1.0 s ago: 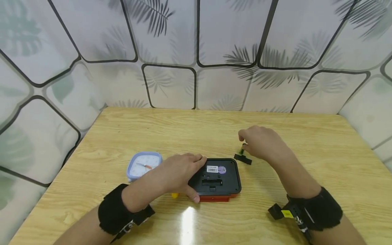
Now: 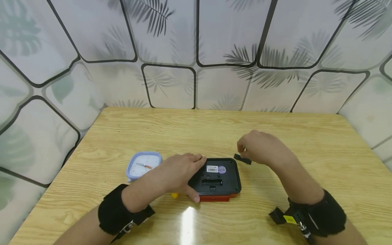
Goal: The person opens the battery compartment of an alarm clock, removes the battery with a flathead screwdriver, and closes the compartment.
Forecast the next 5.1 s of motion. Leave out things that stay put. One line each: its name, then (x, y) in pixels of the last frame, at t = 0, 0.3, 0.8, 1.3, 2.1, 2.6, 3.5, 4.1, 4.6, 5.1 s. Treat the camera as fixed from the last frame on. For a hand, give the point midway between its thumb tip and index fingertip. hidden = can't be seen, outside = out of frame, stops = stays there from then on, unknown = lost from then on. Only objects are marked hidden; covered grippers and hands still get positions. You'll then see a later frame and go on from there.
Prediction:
black battery cover: (243, 159) (243, 159) (242, 159) (241, 165) (243, 175) (247, 173) (229, 157) (218, 158) (212, 160) (209, 155)
right hand: (242, 156) (241, 158) (243, 159) (242, 163) (240, 169) (238, 165) (229, 154) (219, 158) (215, 160) (211, 159)

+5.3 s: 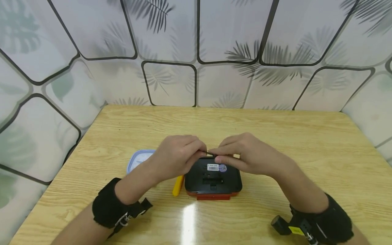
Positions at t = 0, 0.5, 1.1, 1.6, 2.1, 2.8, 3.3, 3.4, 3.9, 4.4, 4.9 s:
black battery cover: (210, 154) (210, 156) (209, 169) (209, 178) (209, 179) (209, 179) (210, 181) (210, 181) (211, 180) (211, 180) (209, 176)
left hand: (205, 153) (205, 155) (204, 171) (202, 182) (202, 182) (202, 182) (204, 183) (204, 182) (204, 182) (205, 181) (204, 178)
right hand: (212, 159) (213, 163) (216, 174) (219, 187) (219, 186) (219, 185) (217, 184) (216, 184) (218, 182) (219, 182) (217, 178)

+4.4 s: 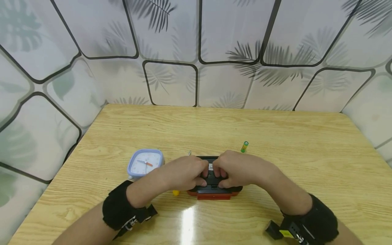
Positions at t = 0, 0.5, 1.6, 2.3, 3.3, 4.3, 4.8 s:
left hand: (206, 181) (204, 178) (205, 177) stops
right hand: (220, 182) (218, 178) (219, 180) (222, 174) (220, 172) (218, 177) (211, 170)

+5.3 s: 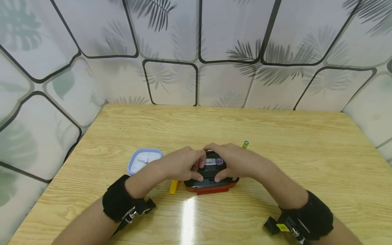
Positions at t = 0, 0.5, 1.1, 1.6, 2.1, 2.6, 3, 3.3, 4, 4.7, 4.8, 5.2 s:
left hand: (202, 174) (203, 175) (204, 177) (204, 175) (203, 173) (199, 165) (201, 170) (201, 165) (200, 162) (203, 165) (203, 165) (201, 158)
right hand: (208, 166) (209, 167) (217, 177) (217, 177) (216, 172) (212, 169) (216, 173) (218, 175) (217, 176) (213, 180) stops

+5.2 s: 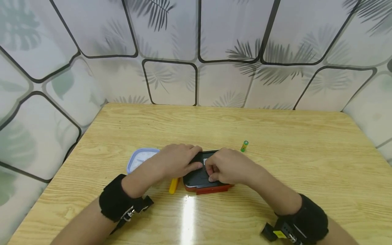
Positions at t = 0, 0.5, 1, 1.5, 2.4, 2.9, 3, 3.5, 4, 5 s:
red alarm clock: (209, 172) (209, 170) (207, 168) (204, 166) (216, 140) (206, 135) (202, 132) (189, 126) (180, 125) (168, 130)
black battery cover: (208, 176) (206, 174) (205, 170) (203, 168) hidden hidden hidden hidden hidden hidden
yellow-handled screwdriver: (174, 184) (174, 184) (174, 184) (174, 184) (174, 184) (174, 184) (174, 184) (174, 184) (174, 184) (178, 171)
left hand: (200, 158) (187, 149) (196, 163) (199, 158) (207, 144) (198, 138) (195, 135) (185, 126) (179, 125) (169, 130)
right hand: (211, 179) (209, 178) (208, 172) (200, 168) (216, 135) (213, 134) (212, 133) (210, 133) (205, 142) (184, 196)

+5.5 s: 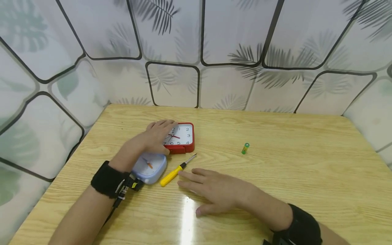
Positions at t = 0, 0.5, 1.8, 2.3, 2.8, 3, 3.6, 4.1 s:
yellow-handled screwdriver: (178, 170) (179, 170) (192, 159) (198, 153) (207, 152) (208, 155) (213, 161) (213, 162)
left hand: (174, 137) (179, 141) (190, 163) (200, 157) (194, 151) (180, 149) (161, 151) (158, 142)
right hand: (187, 198) (189, 196) (199, 175) (199, 166) (209, 162) (213, 165) (221, 170) (218, 170)

